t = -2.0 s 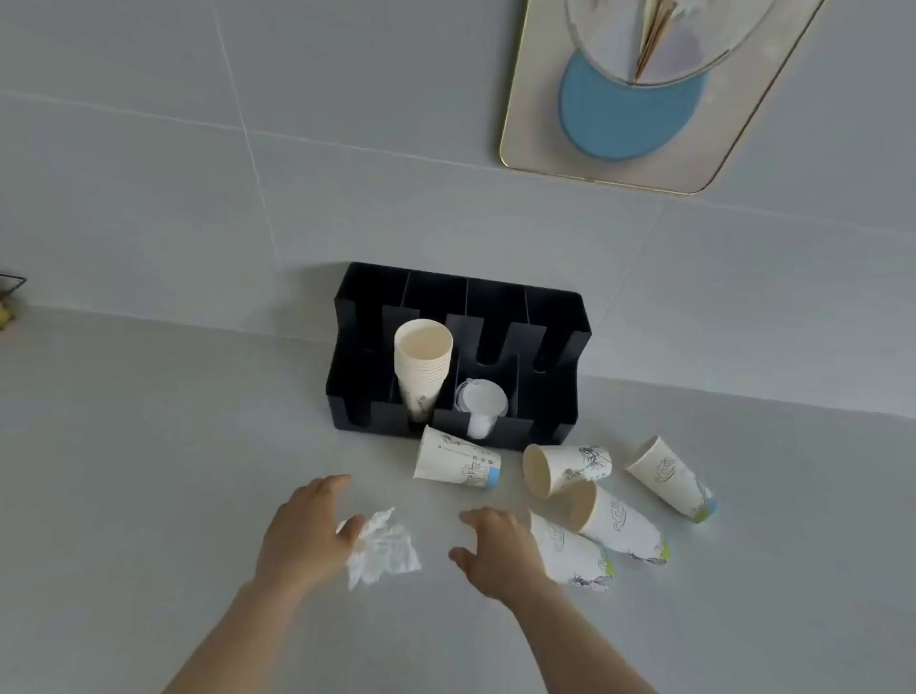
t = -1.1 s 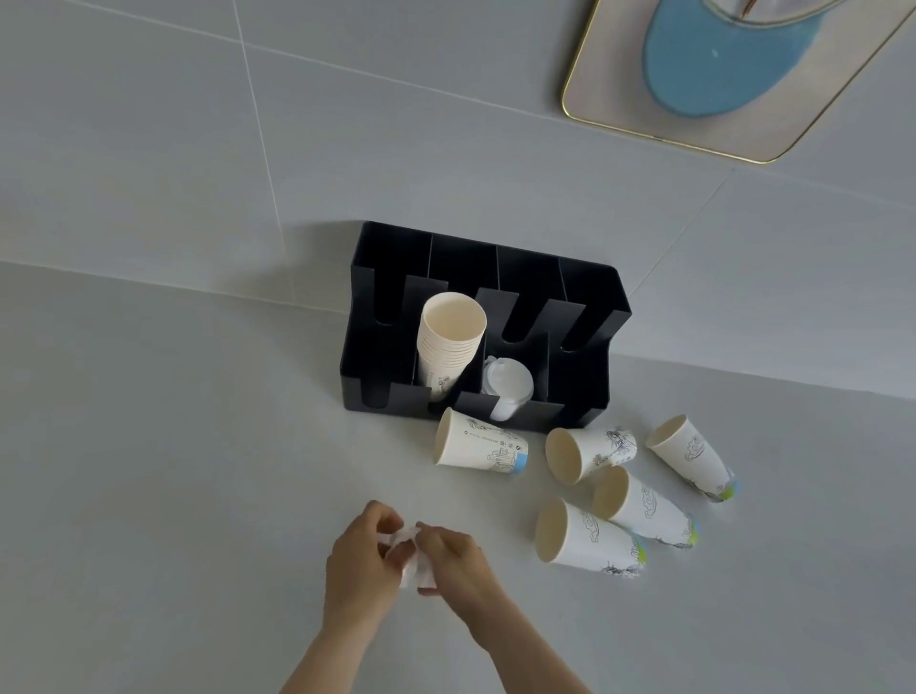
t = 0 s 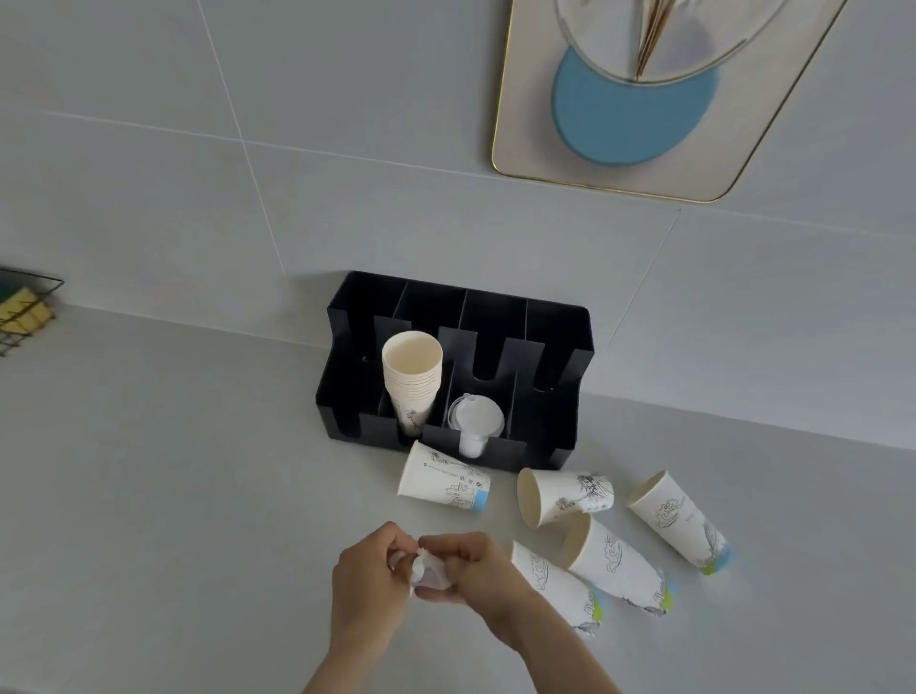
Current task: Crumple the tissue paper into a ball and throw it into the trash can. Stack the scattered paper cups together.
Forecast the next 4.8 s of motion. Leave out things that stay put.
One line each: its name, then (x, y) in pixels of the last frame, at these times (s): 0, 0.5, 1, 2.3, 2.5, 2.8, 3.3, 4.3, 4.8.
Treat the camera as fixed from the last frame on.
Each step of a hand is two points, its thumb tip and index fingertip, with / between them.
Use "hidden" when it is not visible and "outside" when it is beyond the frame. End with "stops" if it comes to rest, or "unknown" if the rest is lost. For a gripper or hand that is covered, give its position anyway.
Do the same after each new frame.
white tissue paper: (428, 569) (441, 597) (294, 684) outside outside outside outside hidden hidden
left hand: (404, 562)/(416, 564) (436, 600)/(448, 579) (273, 679)/(277, 661) outside outside outside outside (461, 537)/(454, 468) (413, 521)/(440, 439)
right hand: (439, 573)/(404, 562) (455, 587)/(449, 576) (288, 691)/(276, 672) outside outside outside outside/(62, 648) (519, 585)/(544, 502) (494, 601)/(509, 515)

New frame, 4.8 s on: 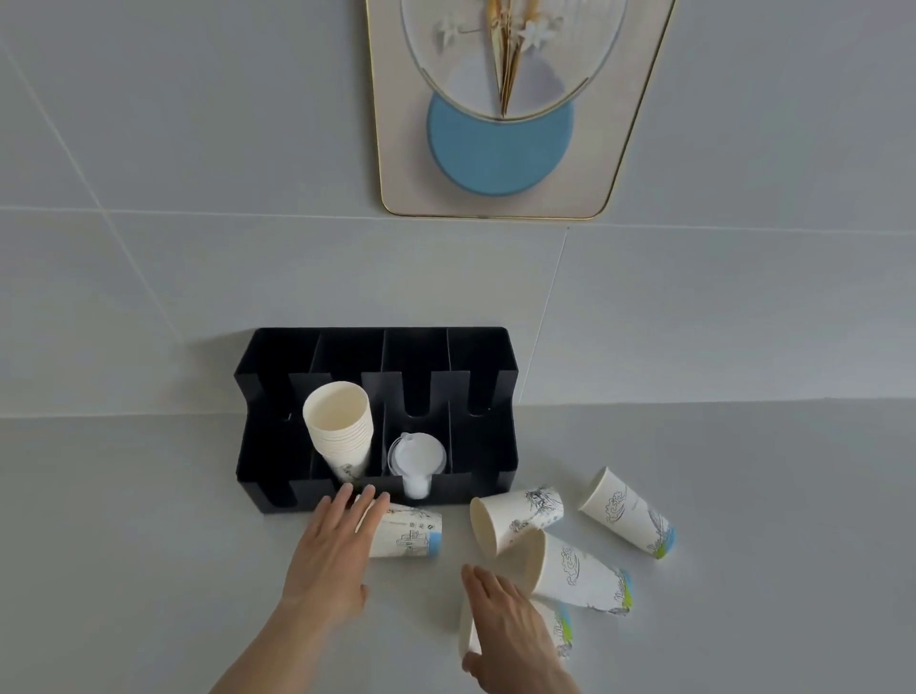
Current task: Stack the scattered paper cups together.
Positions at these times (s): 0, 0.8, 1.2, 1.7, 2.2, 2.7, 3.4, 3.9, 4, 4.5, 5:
white printed paper cup: (402, 531) (400, 580) (365, 556) (361, 614) (377, 611) (389, 605) (390, 612) (396, 599) (397, 598) (397, 599) (393, 608)
white printed paper cup: (541, 630) (502, 661) (467, 566) (376, 583) (378, 595) (391, 589) (396, 587) (399, 585) (400, 584) (401, 584) hidden
white printed paper cup: (577, 574) (577, 574) (577, 574) (577, 574) (577, 574) (566, 616) (389, 588) (396, 583) (397, 581) (397, 582) hidden
white printed paper cup: (515, 518) (515, 518) (515, 518) (515, 518) (515, 518) (515, 518) (515, 518) (538, 567) (545, 568) (489, 495) (403, 581)
left hand: (365, 587)/(380, 491) (401, 652)/(375, 566) (374, 595)/(353, 508) (394, 652)/(350, 541) (403, 648)/(365, 549) (412, 639)/(375, 547) (417, 633)/(369, 539) (420, 640)/(380, 543) (421, 641)/(381, 543) (421, 638)/(381, 542) (421, 635)/(378, 535)
right hand: (464, 651)/(464, 554) (440, 686)/(454, 576) (432, 583)/(482, 501) (341, 628)/(390, 515) (424, 593)/(437, 537) (526, 683)/(532, 572) (375, 625)/(411, 534) (532, 598)/(504, 525) (551, 630)/(503, 545) (464, 533)/(501, 462) (387, 607)/(409, 519)

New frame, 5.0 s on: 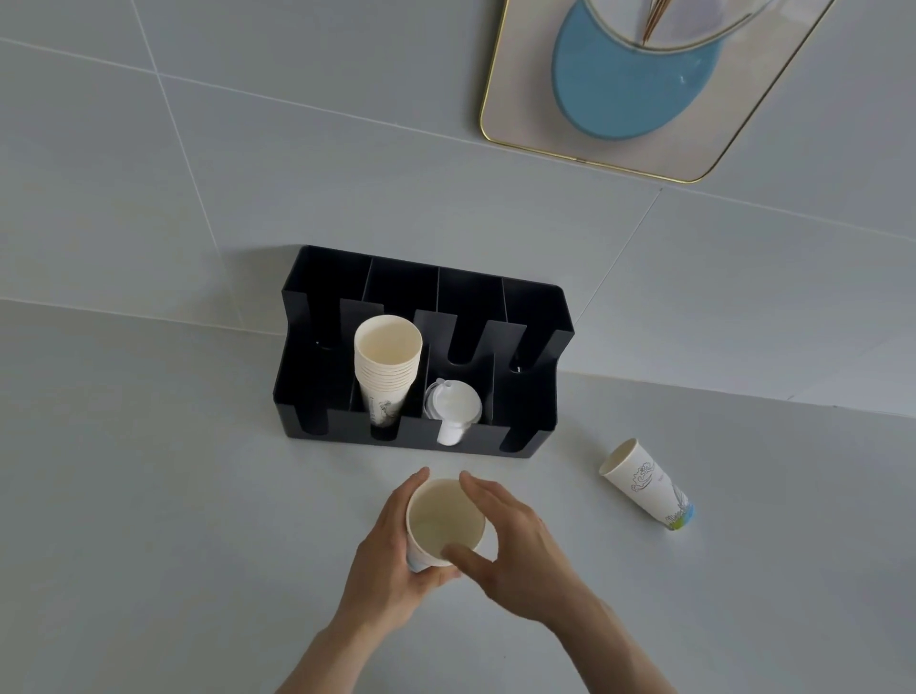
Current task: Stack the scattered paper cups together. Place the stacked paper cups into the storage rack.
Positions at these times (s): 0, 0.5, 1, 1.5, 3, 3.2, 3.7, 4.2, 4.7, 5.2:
white printed paper cup: (434, 545) (441, 533) (453, 532) (455, 532) (444, 544) (449, 544) (439, 514) (406, 329) (388, 275) (385, 336)
white printed paper cup: (445, 521) (465, 516) (532, 514) (551, 519) hidden hidden hidden hidden hidden hidden
white printed paper cup: (647, 484) (647, 484) (634, 473) (624, 534) (448, 512) (456, 512) (447, 473) (420, 245) (398, 200) (393, 293)
left hand: (466, 574)/(428, 474) (467, 575)/(432, 478) (480, 568)/(439, 482) (483, 568)/(441, 482) (394, 522)/(386, 516) (418, 495)/(413, 515) (412, 458)/(419, 476) (385, 212)/(386, 254) (364, 168)/(366, 211) (364, 274)/(365, 304)
right hand: (441, 544)/(464, 463) (527, 509)/(537, 473) (611, 492)/(639, 441) (586, 515)/(614, 469) (498, 506)/(504, 499) (491, 513)/(487, 519) (483, 477)/(469, 483) (461, 236)/(456, 273) (437, 197)/(435, 227) (428, 294)/(425, 303)

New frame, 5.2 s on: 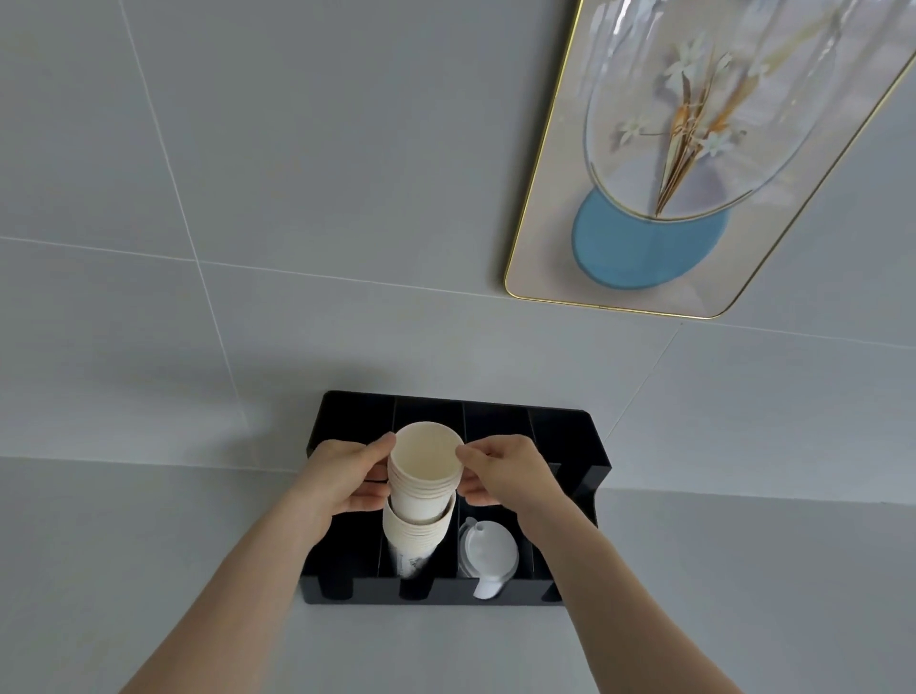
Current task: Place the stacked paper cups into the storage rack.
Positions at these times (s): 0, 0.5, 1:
white printed paper cup: (421, 504) (421, 518) (420, 523)
white printed paper cup: (426, 454) (425, 480) (424, 484)
left hand: (396, 435)/(396, 465) (392, 475)/(394, 486) (381, 478)/(353, 529)
right hand: (461, 449)/(458, 457) (460, 488)/(456, 482) (487, 500)/(498, 509)

